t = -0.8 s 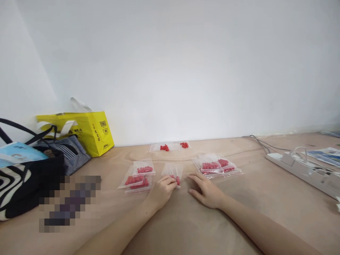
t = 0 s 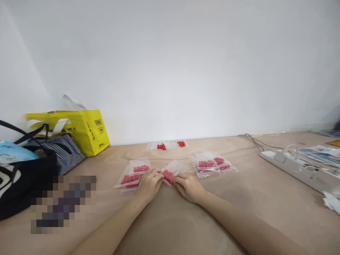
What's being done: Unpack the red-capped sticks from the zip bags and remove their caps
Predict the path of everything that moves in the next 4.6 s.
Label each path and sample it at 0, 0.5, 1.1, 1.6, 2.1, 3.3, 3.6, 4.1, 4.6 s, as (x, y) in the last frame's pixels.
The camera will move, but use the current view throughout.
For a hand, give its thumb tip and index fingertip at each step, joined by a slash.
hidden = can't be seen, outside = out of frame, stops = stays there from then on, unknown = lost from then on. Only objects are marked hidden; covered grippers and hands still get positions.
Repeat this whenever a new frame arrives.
clear zip bag: (172, 172) (176, 172) (176, 171) (175, 171) (175, 172) (174, 173) (174, 176) (174, 178) (175, 182)
left hand: (161, 178)/(164, 179) (170, 181)/(170, 181) (175, 179)/(174, 183) (175, 176)/(176, 181) (174, 184)/(175, 178) (174, 184)/(176, 187) (176, 187)/(176, 192) (172, 193)/(174, 176) (170, 191)/(172, 189)
right hand: (176, 183)/(172, 185) (178, 181)/(178, 185) (177, 182)/(176, 186) (177, 181)/(175, 184) (182, 181)/(180, 184) (178, 182)/(180, 186) (181, 177)/(181, 182) (186, 180)/(183, 184) (187, 180)/(185, 180)

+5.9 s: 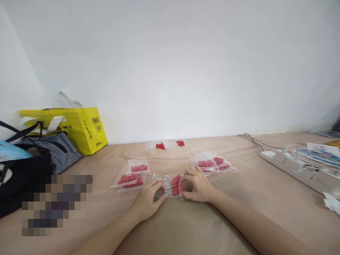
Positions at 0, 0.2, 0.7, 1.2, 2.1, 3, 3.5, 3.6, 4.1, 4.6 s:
red-capped stick: hidden hidden (183, 184) (188, 184) (189, 166) (184, 169) stops
left hand: (166, 194)/(165, 193) (166, 194)/(164, 194) (164, 193)/(163, 192) (163, 200)/(171, 190) (162, 198)/(168, 190) (163, 199)/(169, 191) (161, 193)/(168, 187) stops
right hand: (181, 196)/(182, 186) (180, 197)/(183, 188) (188, 187)/(189, 183) (193, 189)/(189, 183) (190, 168)/(189, 171) (182, 182)/(181, 184) (179, 189)/(178, 184) (179, 188)/(178, 185) (176, 192)/(178, 184) (176, 194)/(180, 187)

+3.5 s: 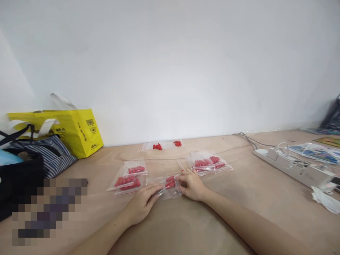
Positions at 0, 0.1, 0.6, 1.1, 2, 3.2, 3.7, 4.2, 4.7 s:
bunch of red-capped sticks: hidden hidden hidden (170, 189) (190, 179) (185, 172) (183, 168) stops
right hand: (176, 189)/(175, 185) (177, 188)/(175, 185) (174, 193)/(175, 184) (173, 194)/(177, 188) (191, 181)/(192, 177) (183, 172)/(186, 173) (178, 181)/(179, 187) (177, 187)/(175, 180) (176, 186)/(174, 183)

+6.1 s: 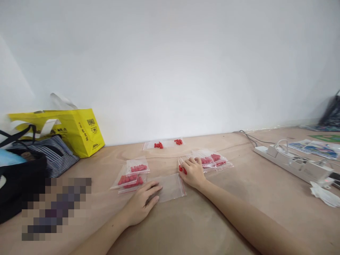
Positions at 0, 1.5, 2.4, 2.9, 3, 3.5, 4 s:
clear zip bag: (168, 188) (204, 157) stops
clear zip bag: (126, 177) (126, 177) (128, 181) (159, 192) (161, 193) (158, 188) (158, 186)
left hand: (157, 197)/(163, 188) (149, 183)/(151, 177) (138, 178)/(140, 180) (174, 183)/(174, 191) (174, 182)/(175, 185) (174, 201)/(172, 199) (170, 194)/(170, 201)
right hand: (181, 169)/(182, 170) (209, 161)/(204, 156) (200, 167)/(197, 165) (187, 186)/(185, 187) (186, 186)/(185, 187) (182, 195)/(180, 196) (183, 194)/(181, 195)

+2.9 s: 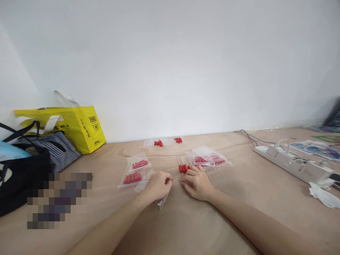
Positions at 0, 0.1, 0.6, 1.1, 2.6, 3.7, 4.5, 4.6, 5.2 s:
clear zip bag: (156, 188) (158, 189) (156, 185) (156, 183) (157, 181) (160, 185) stops
left hand: (171, 181)/(172, 188) (172, 180)/(172, 183) (171, 198)/(169, 196) (167, 191)/(167, 197) (171, 189)/(172, 192) (153, 193)/(159, 186) (155, 194)/(160, 190) stops
right hand: (184, 184)/(183, 184) (184, 184)/(183, 185) (179, 192)/(177, 193) (180, 191)/(178, 192) (177, 184)/(175, 188) (171, 189)/(172, 187) (175, 186)/(177, 189) (178, 187)/(180, 188) (170, 193)/(170, 191)

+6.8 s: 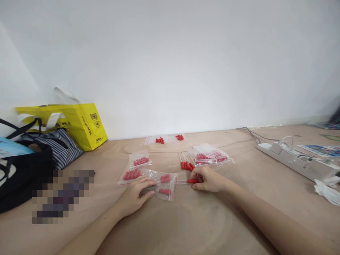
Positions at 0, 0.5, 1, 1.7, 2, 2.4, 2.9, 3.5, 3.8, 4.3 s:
clear zip bag: (161, 184) (161, 185) (161, 184) (161, 184) (161, 184) (161, 184) (165, 190) stops
pair of red-capped sticks: (188, 182) (190, 181) (194, 183) (181, 152) (177, 159) (176, 163) stops
red-capped stick: hidden hidden hidden hidden hidden hidden (167, 188) (167, 188) (168, 191) (174, 190)
left hand: (153, 191)/(159, 185) (153, 191)/(158, 186) (153, 191)/(157, 186) (152, 191)/(158, 186) (152, 191)/(158, 186) (153, 191)/(158, 186) (158, 196)/(163, 186) (160, 191)/(165, 186) stops
right hand: (196, 188)/(193, 183) (196, 187)/(196, 182) (198, 189)/(198, 186) (184, 155)/(181, 154) (177, 165)/(176, 167) (180, 166)/(178, 168) (177, 189)/(176, 190) (177, 195)/(174, 185) (174, 197)/(174, 189) (174, 201)/(177, 193)

